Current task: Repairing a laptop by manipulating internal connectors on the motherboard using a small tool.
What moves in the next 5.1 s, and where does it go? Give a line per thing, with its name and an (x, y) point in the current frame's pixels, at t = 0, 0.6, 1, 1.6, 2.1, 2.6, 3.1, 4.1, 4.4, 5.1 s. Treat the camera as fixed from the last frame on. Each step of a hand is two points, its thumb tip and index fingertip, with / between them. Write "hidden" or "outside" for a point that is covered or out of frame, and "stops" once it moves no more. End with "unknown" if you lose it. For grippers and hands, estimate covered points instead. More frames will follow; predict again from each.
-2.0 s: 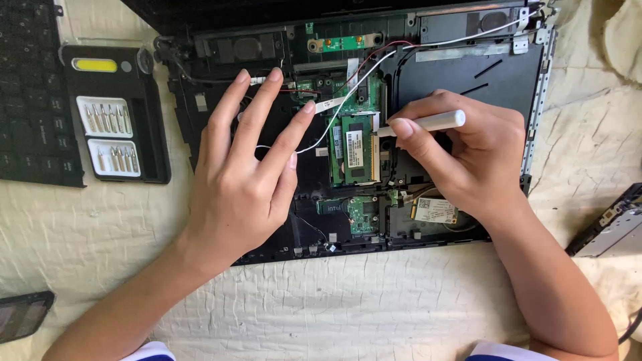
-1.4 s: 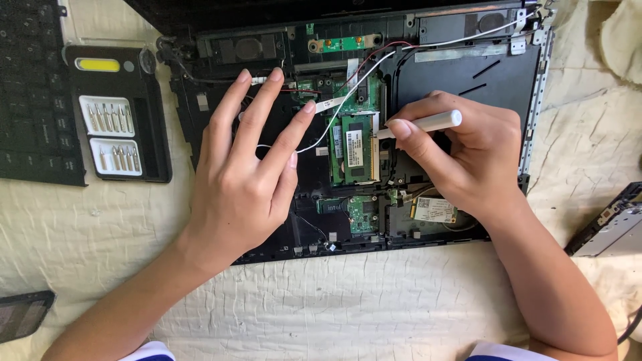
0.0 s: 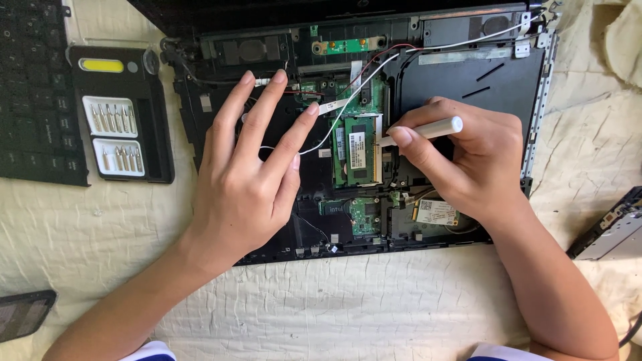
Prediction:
right hand: (397, 130)/(400, 138) (397, 132)/(399, 141) (397, 135)/(401, 146) (395, 137)/(400, 146) (393, 137)/(402, 148) (394, 140)/(403, 154) (394, 141)/(403, 155) (395, 140)/(406, 156) (395, 141)/(402, 154) (393, 142)/(405, 158)

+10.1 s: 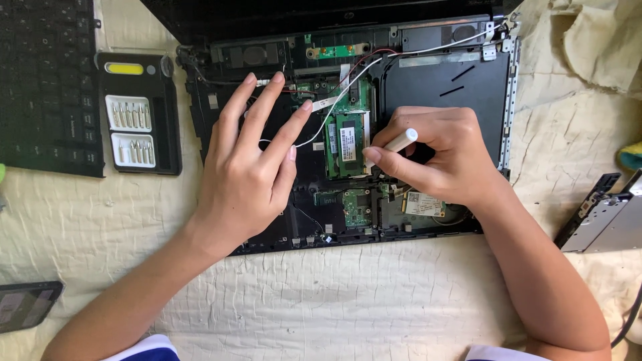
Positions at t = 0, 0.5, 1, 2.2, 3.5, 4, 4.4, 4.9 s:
small white pen-shaped tool: (393, 146) (393, 148) (393, 146) (398, 130) (402, 123) (403, 118) (401, 121) (398, 123)
right hand: (372, 153)/(380, 161) (371, 157)/(381, 162) (371, 154)/(379, 161) (375, 135)/(383, 142) (378, 125)/(380, 126) (383, 118)/(378, 108) (380, 119)/(378, 114) (378, 122)/(375, 114)

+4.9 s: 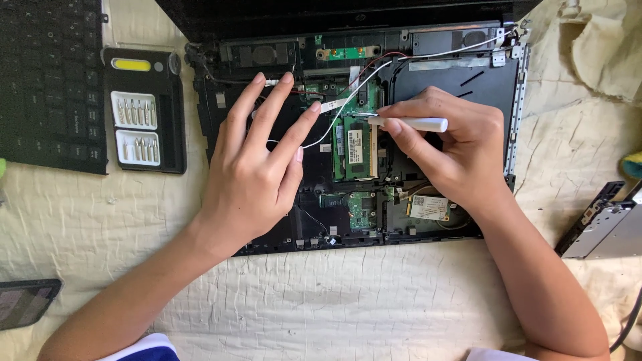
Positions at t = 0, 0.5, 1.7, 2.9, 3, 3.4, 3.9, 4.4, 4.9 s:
small white pen-shaped tool: (408, 123) (402, 125) (394, 130) (395, 138) (395, 139) (396, 143) (395, 147) stops
right hand: (389, 122)/(386, 114) (384, 128)/(379, 118) (377, 137)/(373, 121) (380, 144)/(373, 133) (379, 145)/(374, 132) (377, 148)/(371, 138) (375, 155)/(370, 145) stops

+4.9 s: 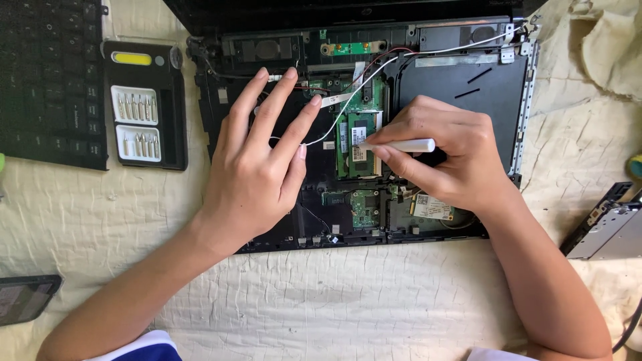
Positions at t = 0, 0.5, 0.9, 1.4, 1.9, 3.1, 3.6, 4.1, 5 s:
small white pen-shaped tool: (399, 146) (396, 157) (396, 158) (405, 153) (403, 153) (405, 158) (398, 165) (399, 166) (405, 160)
right hand: (378, 153)/(371, 143) (378, 168)/(372, 157) (375, 168)/(369, 157) (383, 159)/(384, 162) (381, 159)/(382, 162) (382, 167)/(381, 166) (378, 172)/(379, 171) (377, 173)/(380, 172) (384, 166)/(388, 169)

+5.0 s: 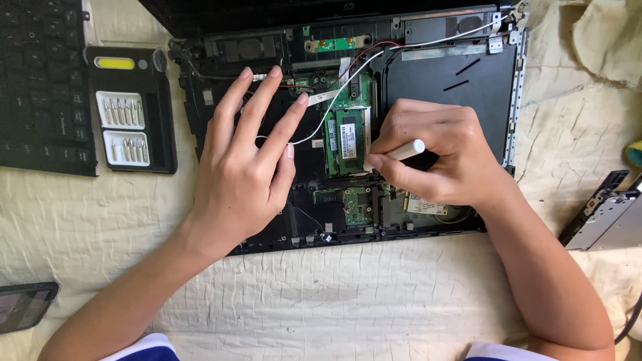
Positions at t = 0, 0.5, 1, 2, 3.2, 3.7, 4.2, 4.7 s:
small white pen-shaped tool: (396, 155) (397, 156) (401, 155) hidden hidden hidden (386, 174) (403, 225)
left hand: (290, 144)/(306, 99) (290, 143)/(307, 97) (289, 143)/(306, 98) (286, 146)/(303, 98) (284, 143)/(300, 95) (288, 144)/(296, 93) (290, 142)/(285, 96) (324, 192)/(342, 178)
right hand: (376, 162)/(379, 165) (377, 165)/(378, 166) (380, 162)/(386, 166) (371, 169)/(357, 165) (360, 164)/(388, 173) (387, 178)/(356, 167) (382, 174)/(372, 160) (389, 224)/(377, 210)

